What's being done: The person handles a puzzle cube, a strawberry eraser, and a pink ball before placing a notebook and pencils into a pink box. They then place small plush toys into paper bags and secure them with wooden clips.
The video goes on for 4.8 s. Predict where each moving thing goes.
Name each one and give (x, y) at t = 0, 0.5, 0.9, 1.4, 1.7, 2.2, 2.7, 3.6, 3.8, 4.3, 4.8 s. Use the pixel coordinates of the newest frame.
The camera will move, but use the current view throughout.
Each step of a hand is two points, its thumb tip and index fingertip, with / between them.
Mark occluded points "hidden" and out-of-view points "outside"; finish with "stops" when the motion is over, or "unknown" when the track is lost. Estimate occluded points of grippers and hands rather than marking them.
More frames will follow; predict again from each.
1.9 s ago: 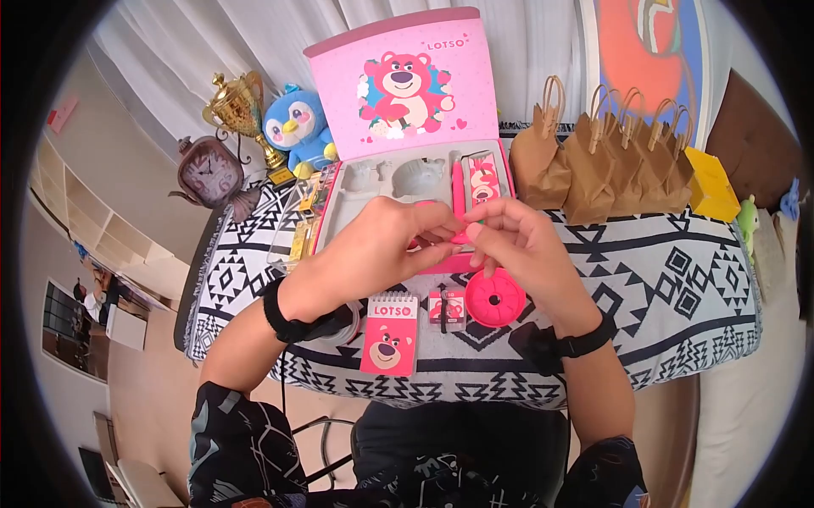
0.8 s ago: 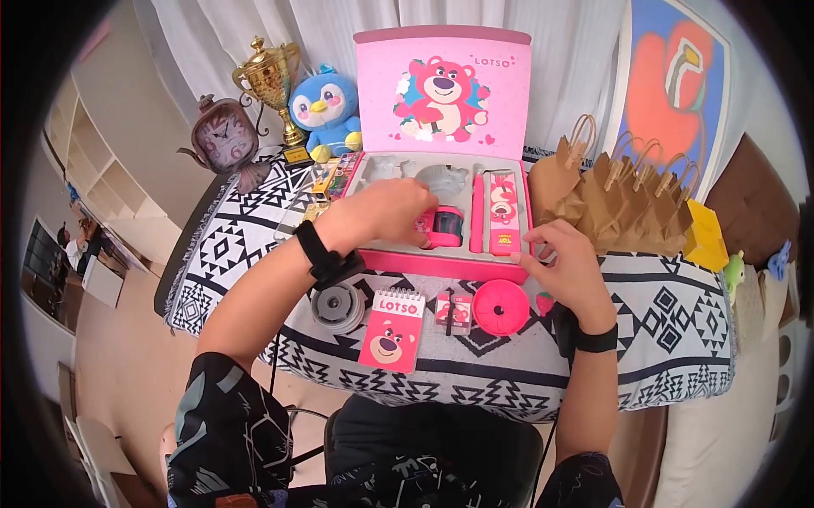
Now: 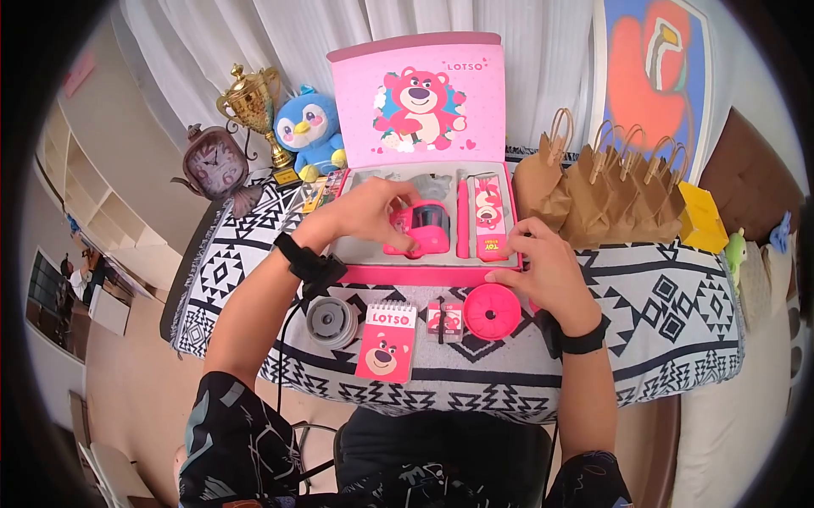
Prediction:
pink pencil sharpener: (420, 229) (435, 188) (376, 216) (247, 297) (260, 301) stops
pink pen-shaped electric eraser: (463, 218) (463, 218) (463, 218) (463, 218) (463, 218) (463, 218) (463, 218) (473, 220) (458, 216) (579, 313) (569, 340)
left hand: (409, 248)/(411, 212) (429, 184)/(410, 173) (380, 245)/(363, 193) (247, 313)/(238, 274) (256, 322)/(261, 277) (323, 330)/(332, 276) (399, 392)/(412, 344) unknown
right hand: (492, 279)/(513, 260) (470, 268)/(480, 232) (483, 272)/(490, 263) (443, 324)/(452, 313) (435, 315)/(440, 297) (512, 243)/(519, 236) (500, 200)/(502, 195) (460, 178)/(471, 174) (450, 163)/(460, 156) (568, 252)/(576, 242) (544, 148)/(559, 140)

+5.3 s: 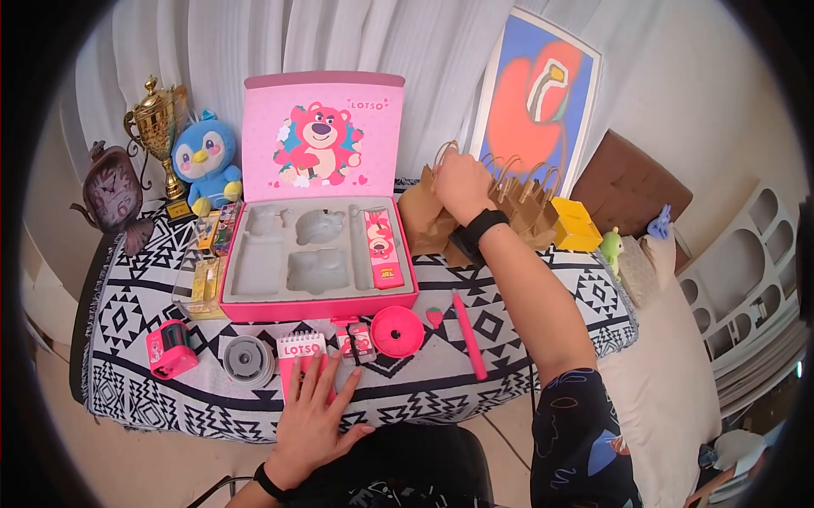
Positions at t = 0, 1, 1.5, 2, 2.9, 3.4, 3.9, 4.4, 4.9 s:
brown paper bag: (425, 218) (425, 218) (434, 214) (403, 194) (457, 225) (459, 173) (415, 150) (455, 184) (436, 214)
wooden clothespin: (439, 178) (450, 328) stops
plush toy in red pouch: hidden hidden hidden hidden hidden (552, 240) (534, 313) (544, 328) (544, 328)
left hand: (375, 427)/(356, 373) (373, 424)/(357, 372) (331, 378)/(327, 346) (337, 185)/(373, 184) (474, 166)/(431, 149) (440, 115)/(428, 133) (363, 153)/(386, 161) (429, 197)/(443, 193) (429, 236)/(413, 201)
right hand: (445, 169)/(451, 166) (449, 282)/(451, 277) (436, 199)/(444, 202) (511, 189)/(453, 203) (442, 275)/(430, 233) (545, 263)/(535, 226) (541, 325)/(554, 291) (475, 201)/(490, 188) (461, 235)/(471, 225)

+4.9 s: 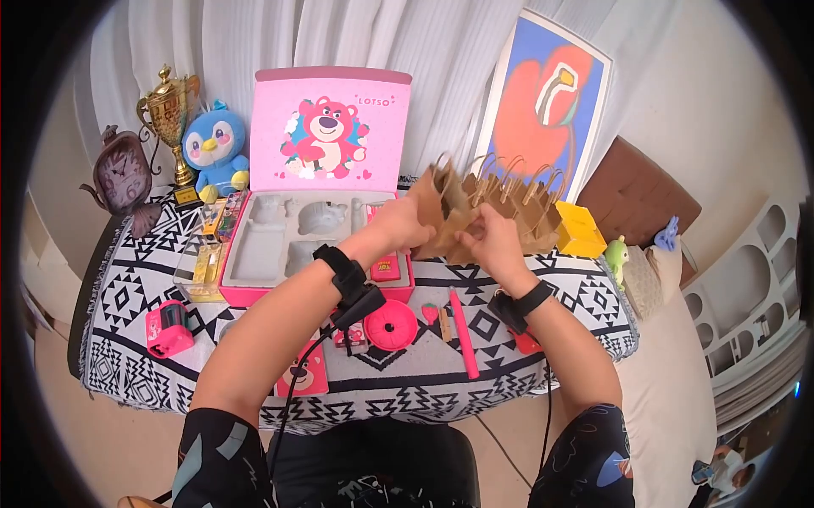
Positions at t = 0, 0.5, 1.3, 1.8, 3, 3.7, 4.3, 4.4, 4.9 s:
brown paper bag: (436, 211) (428, 213) (454, 251) stops
brown paper bag: (471, 207) (471, 223) (517, 196) (510, 200) (526, 253) (522, 224) (477, 189) (482, 189) (579, 241)
wooden clothespin: (485, 186) (485, 186) (485, 186) (588, 203) (480, 325) stops
beige plush elephant: hidden hidden hidden hidden hidden (587, 216) (567, 309) (567, 307) (570, 300)
left hand: (428, 232)/(415, 197) (427, 224)/(404, 198) (454, 163)/(499, 180) (445, 163)/(464, 155) (465, 183)/(474, 194) (455, 166)/(463, 179) (401, 146)/(425, 166) (403, 148)/(428, 168) (487, 180)/(513, 205)
right hand: (460, 232)/(471, 223) (487, 201)/(502, 202) (579, 207)/(577, 202) (621, 212)/(606, 204) (522, 263)/(521, 222) (565, 236)/(560, 223) (564, 315)/(579, 301) (560, 315)/(579, 302) (561, 260)/(554, 246)

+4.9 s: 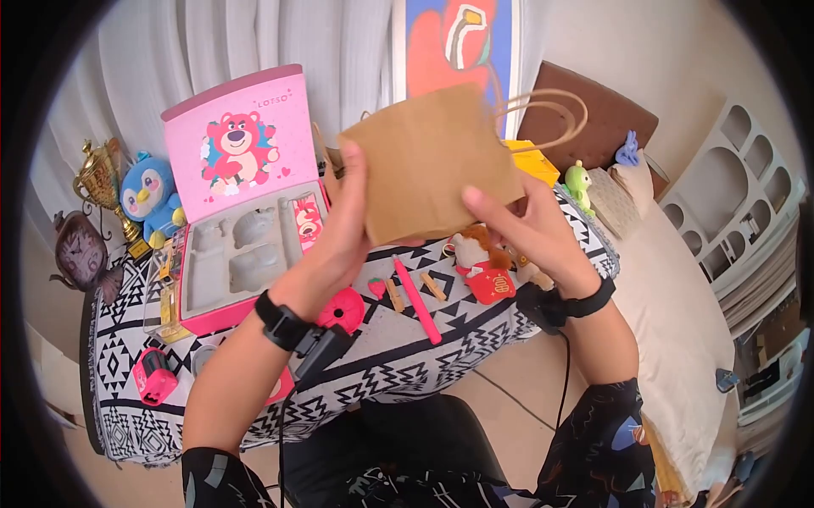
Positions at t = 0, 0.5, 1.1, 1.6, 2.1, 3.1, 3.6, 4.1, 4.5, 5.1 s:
brown paper bag: (333, 180) (333, 180) (345, 174) (345, 180) (342, 204) stops
brown paper bag: (430, 165) (393, 148) (400, 156) (382, 181) (380, 189) stops
brown paper bag: (424, 186) (424, 186) (424, 186) (424, 186) (415, 163) (286, 157) (179, 180) (170, 164) (164, 170) (213, 217)
wooden clothespin: hidden hidden hidden hidden hidden (512, 144) (445, 286) (432, 287) stops
left hand: (356, 139)/(412, 154) (334, 170)/(344, 177) (370, 205)/(357, 180) (358, 206)/(346, 185) (390, 219)/(371, 206) (330, 144)/(357, 140) (246, 132)/(288, 138) (217, 123)/(275, 121) (219, 128)/(291, 143) (309, 151)/(325, 153)
right hand: (469, 196)/(468, 184) (426, 145)/(439, 152) (437, 152)/(451, 153) (395, 183)/(411, 180) (444, 148)/(450, 149) (544, 140)/(523, 140) (443, 269)/(451, 271) (458, 152)/(454, 146) (473, 132)/(447, 146) (432, 178)/(431, 141)

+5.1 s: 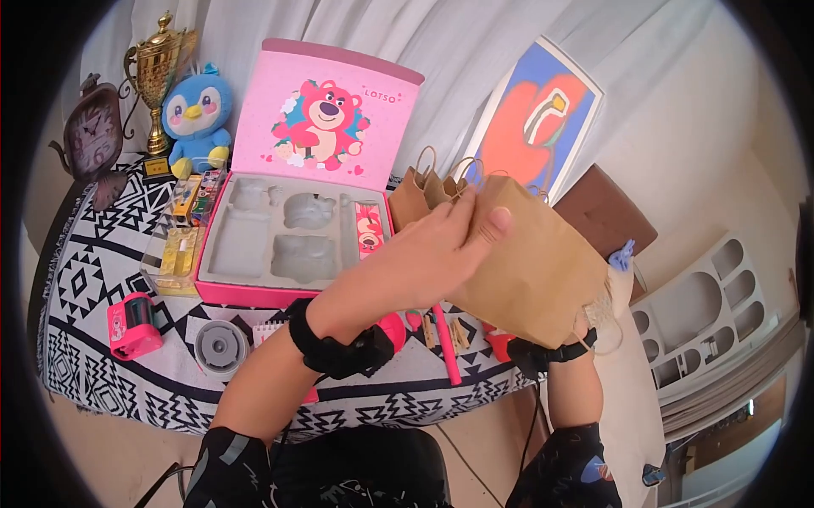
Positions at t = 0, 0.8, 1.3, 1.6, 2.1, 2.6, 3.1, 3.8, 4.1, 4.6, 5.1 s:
brown paper bag: (524, 263) (458, 144) (456, 146) (451, 145) (452, 146) (478, 162) (478, 163) (673, 285) (580, 223) (519, 227) (504, 231)
small doll in pink dress: hidden (591, 289) (567, 322) (568, 325) (560, 326) (561, 326) (562, 328) (566, 322) (570, 316) stops
left hand: (508, 208)/(459, 192) (380, 81)/(394, 115) (392, 90)/(396, 119) (390, 94)/(390, 119) (391, 95)/(394, 120) (413, 96)/(421, 130) (412, 93)/(419, 126) (530, 225)/(498, 195) (491, 161)/(441, 130) (477, 143)/(428, 106) (465, 148)/(435, 118)
right hand: (546, 261)/(547, 227) (597, 285)/(605, 270) (567, 324)/(573, 301) (556, 333)/(570, 306) (553, 338)/(577, 306) (549, 342)/(559, 311) (548, 342)/(553, 324) (574, 268)/(566, 270) (581, 238)/(579, 244) (525, 231)/(533, 236) (499, 220)/(503, 231)

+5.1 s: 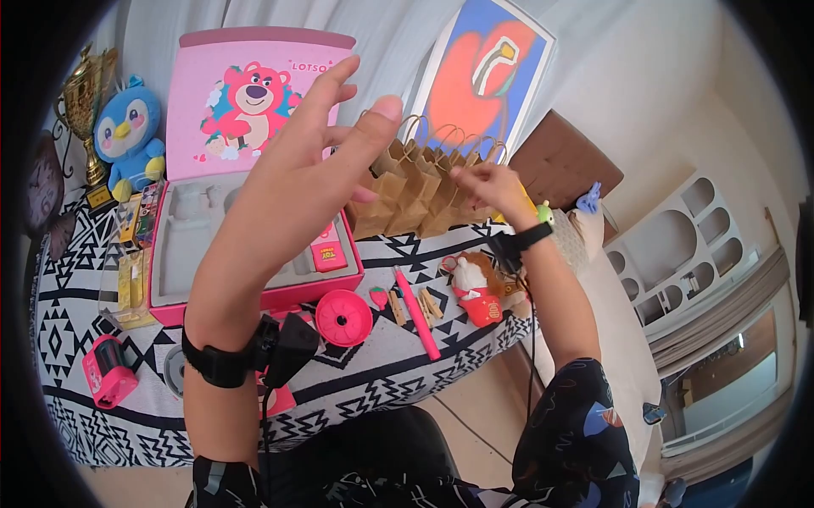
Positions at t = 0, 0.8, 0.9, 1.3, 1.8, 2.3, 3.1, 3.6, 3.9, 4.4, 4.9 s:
brown paper bag: (472, 194) (484, 162) (498, 159) (542, 139) (476, 150) (405, 127) (441, 154) (444, 169) (486, 224) (413, 139) (345, 93)
wooden clothespin: (498, 171) (498, 171) (498, 171) (498, 171) (560, 145) (488, 228) (444, 296) stops
small doll in red dress: hidden hidden hidden hidden hidden hidden hidden hidden hidden (540, 174) (566, 237)
left hand: (390, 100)/(358, 74) (407, 110)/(362, 79) (414, 118)/(367, 88) (466, 192)/(405, 131) (462, 200)/(416, 106) (400, 157)/(349, 97) (382, 97)/(392, 133) (373, 92)/(384, 140) (451, 165)/(398, 144) (334, 98)/(333, 104) (262, 51)/(284, 78)
right hand: (454, 177)/(461, 188) (510, 160)/(509, 164) (540, 155)/(537, 158) (606, 167)/(596, 161) (596, 162)/(585, 137) (508, 220)/(499, 218) (531, 187)/(511, 168) (528, 199)/(500, 171) (497, 215)/(502, 160) (529, 187)/(549, 142) (571, 233)/(580, 225)

